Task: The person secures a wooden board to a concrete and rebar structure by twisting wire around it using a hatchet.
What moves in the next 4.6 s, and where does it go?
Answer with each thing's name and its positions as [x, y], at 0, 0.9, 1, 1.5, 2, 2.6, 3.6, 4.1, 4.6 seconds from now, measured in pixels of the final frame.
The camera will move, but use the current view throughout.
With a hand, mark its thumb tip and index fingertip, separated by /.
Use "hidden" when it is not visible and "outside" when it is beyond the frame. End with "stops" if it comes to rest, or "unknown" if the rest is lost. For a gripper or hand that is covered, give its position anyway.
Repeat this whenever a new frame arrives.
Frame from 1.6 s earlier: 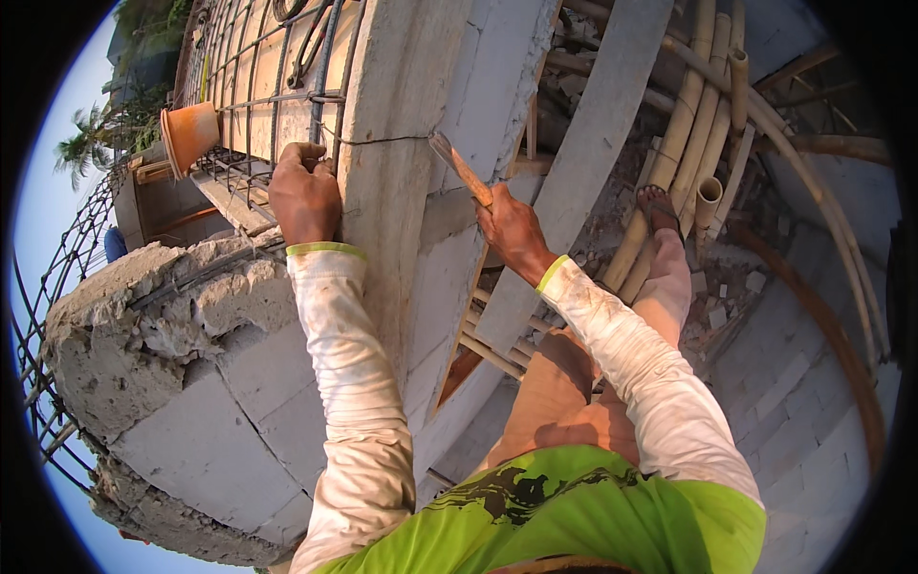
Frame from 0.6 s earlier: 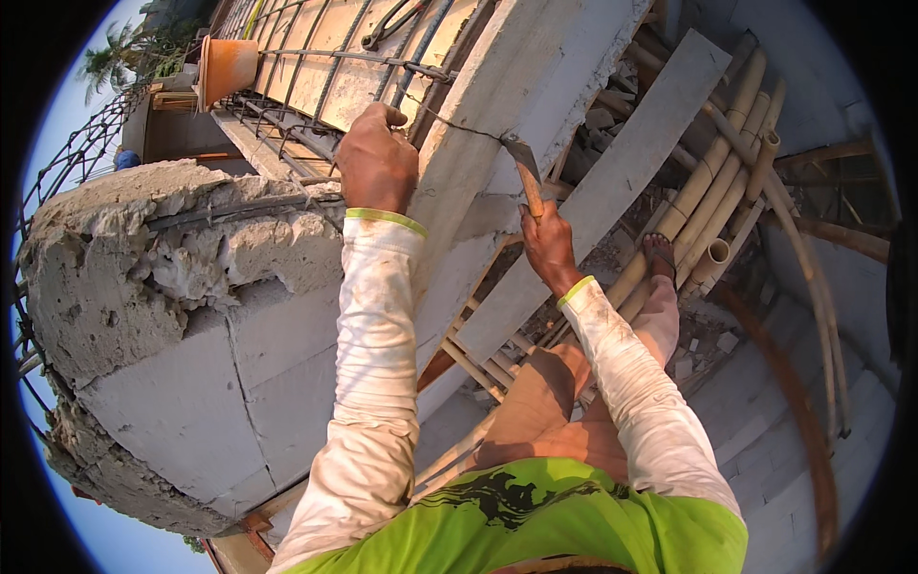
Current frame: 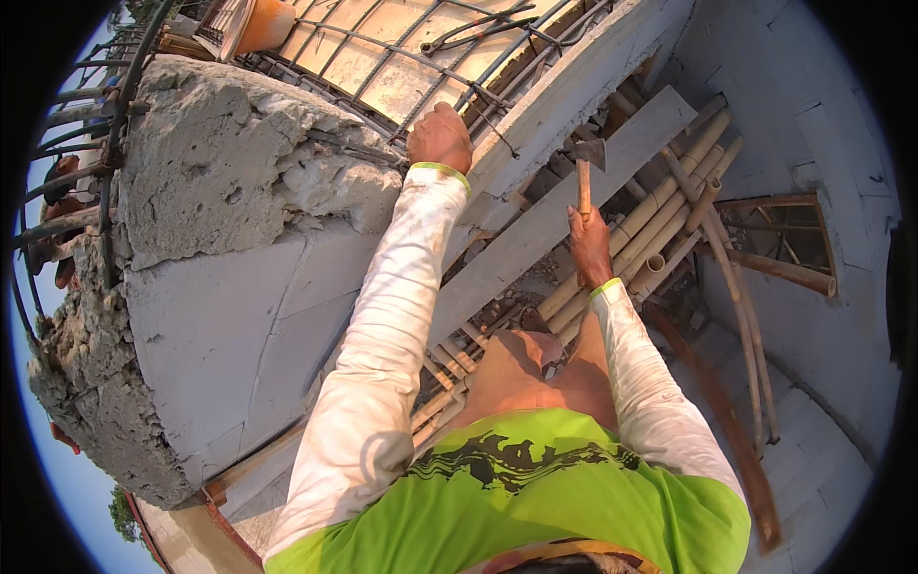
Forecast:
hatchet with wooden handle: [585, 188] [504, 30] stops
left hand: [449, 127]/[444, 120] [460, 142]/[459, 145] [462, 142]/[461, 143] [466, 140]/[468, 142] [457, 135]/[461, 140] [471, 142]/[470, 147] [464, 137]/[472, 145] [478, 124]/[484, 125] [474, 127]/[470, 140]
right hand: [572, 205]/[577, 215] [464, 61]/[475, 58] [468, 106]/[487, 99] [475, 122]/[467, 113] [471, 119]/[463, 115] [463, 119]/[455, 119] [459, 111]/[475, 110] [476, 122]/[496, 113] [473, 120]/[482, 119]

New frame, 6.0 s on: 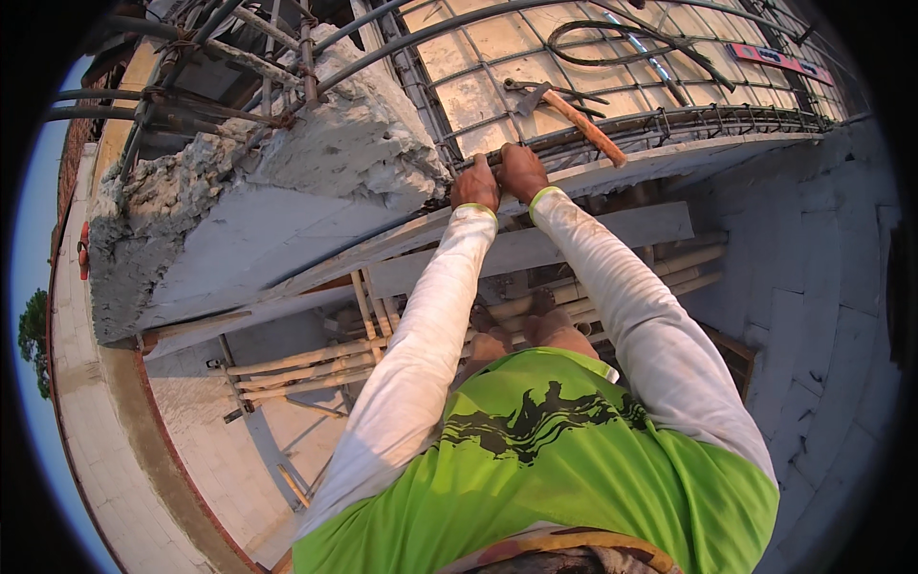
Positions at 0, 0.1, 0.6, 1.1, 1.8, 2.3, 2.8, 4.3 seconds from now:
thin dark tie wire: [501, 187] [501, 191] [507, 185] [507, 177] [506, 178] [515, 181] [512, 170] [512, 167]
left hand: [486, 172]/[483, 170] [486, 172]/[486, 168] [494, 173]/[497, 173] [496, 173]/[497, 167] [489, 125]/[496, 136] [485, 172]/[489, 154] [496, 153]/[494, 153] [490, 156]/[495, 150]
right hand: [498, 169]/[505, 164] [502, 169]/[508, 166] [504, 165]/[513, 165] [504, 160]/[513, 161] [505, 148]/[505, 143] [508, 148]/[508, 144] [505, 135]/[523, 132] [526, 182]/[522, 173]

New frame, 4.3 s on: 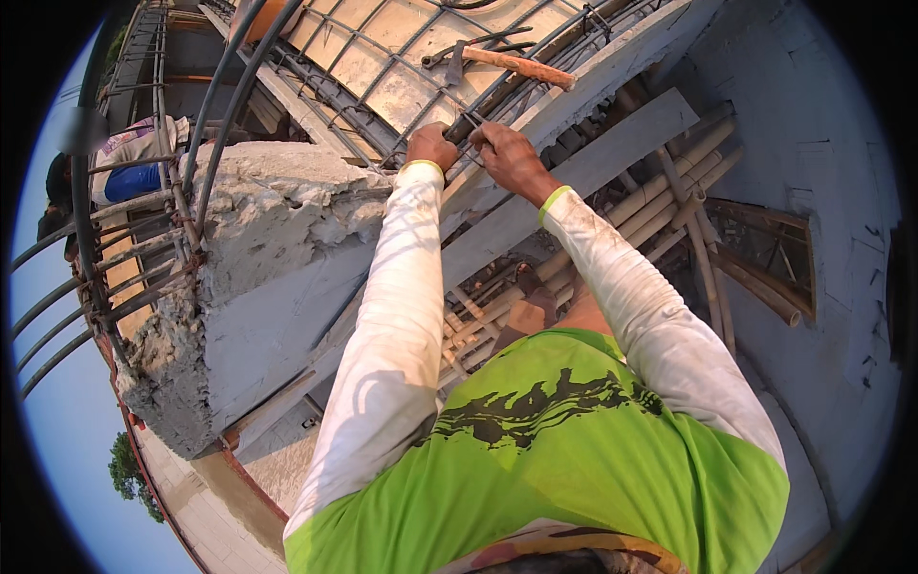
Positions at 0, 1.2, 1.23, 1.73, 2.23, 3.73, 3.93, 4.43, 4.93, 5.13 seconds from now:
thin dark tie wire: [468, 141] [481, 144] [480, 146] [484, 153] [482, 153] [480, 156] [476, 157] [473, 148] [470, 138] [480, 130]
left hand: [444, 140]/[448, 131] [435, 95]/[437, 119] [434, 96]/[436, 120] [458, 138]/[449, 137] [458, 154]/[451, 146] [449, 147]/[441, 152] [448, 146]/[453, 151] [460, 144]/[457, 143] [499, 129]/[482, 121] [464, 141]/[458, 138]
right hand: [485, 150]/[477, 143] [474, 135]/[471, 142] [471, 137]/[470, 145] [463, 144]/[472, 146] [460, 139]/[463, 137] [479, 141]/[472, 144] [468, 131]/[469, 138] [469, 141]/[458, 139] [469, 121]/[471, 115] [477, 113]/[481, 110]

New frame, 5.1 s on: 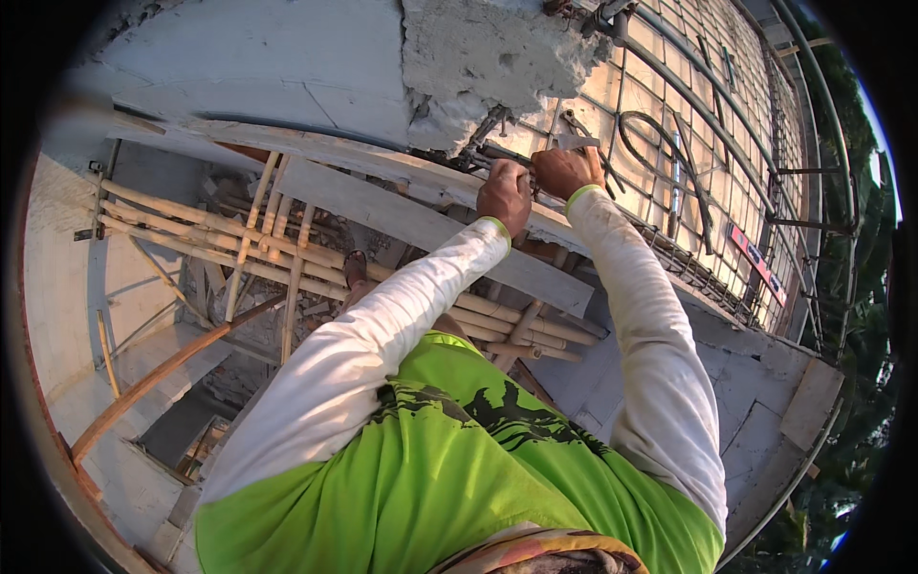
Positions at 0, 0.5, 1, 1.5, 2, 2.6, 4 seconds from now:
thin dark tie wire: [532, 182] [501, 178] [503, 177] [503, 174] [508, 173] [520, 160] hidden
left hand: [528, 178]/[526, 170] [509, 160]/[504, 146] [501, 153]/[499, 143] [507, 182]/[508, 159] [509, 182]/[506, 174] [512, 184]/[507, 177] [509, 149]/[494, 143]
right hand: [540, 171]/[541, 172] [525, 162]/[526, 165] [528, 162]/[528, 157] [515, 166]/[519, 159] [521, 169]/[518, 160] [526, 147]/[523, 140] [505, 177]/[506, 174]

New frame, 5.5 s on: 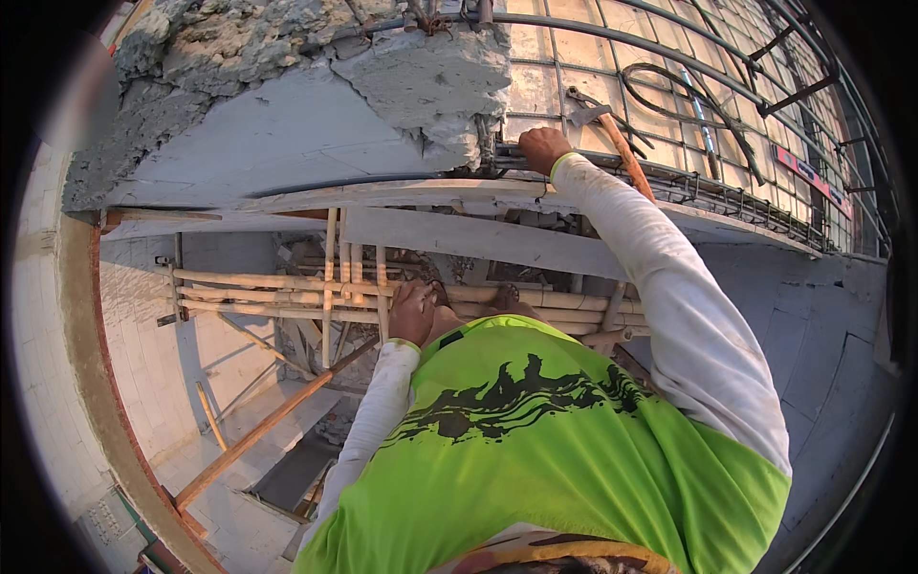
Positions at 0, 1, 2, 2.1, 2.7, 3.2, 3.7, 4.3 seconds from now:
thin dark tie wire: [544, 185] [557, 174] [559, 182] [560, 182] [566, 183] stops
left hand: [429, 301]/[425, 291] [404, 350]/[400, 350] [372, 309]/[379, 310] [359, 304]/[364, 304] [341, 176]/[350, 183] [347, 172]/[345, 174] [333, 196]/[358, 194] [324, 188]/[357, 188]
right hand: [529, 150]/[530, 148] [539, 150]/[546, 153] [558, 157]/[567, 152] [539, 173]/[546, 160] [510, 221]/[518, 193] [556, 355]/[560, 351] [583, 338]/[584, 331] [523, 368]/[522, 364]

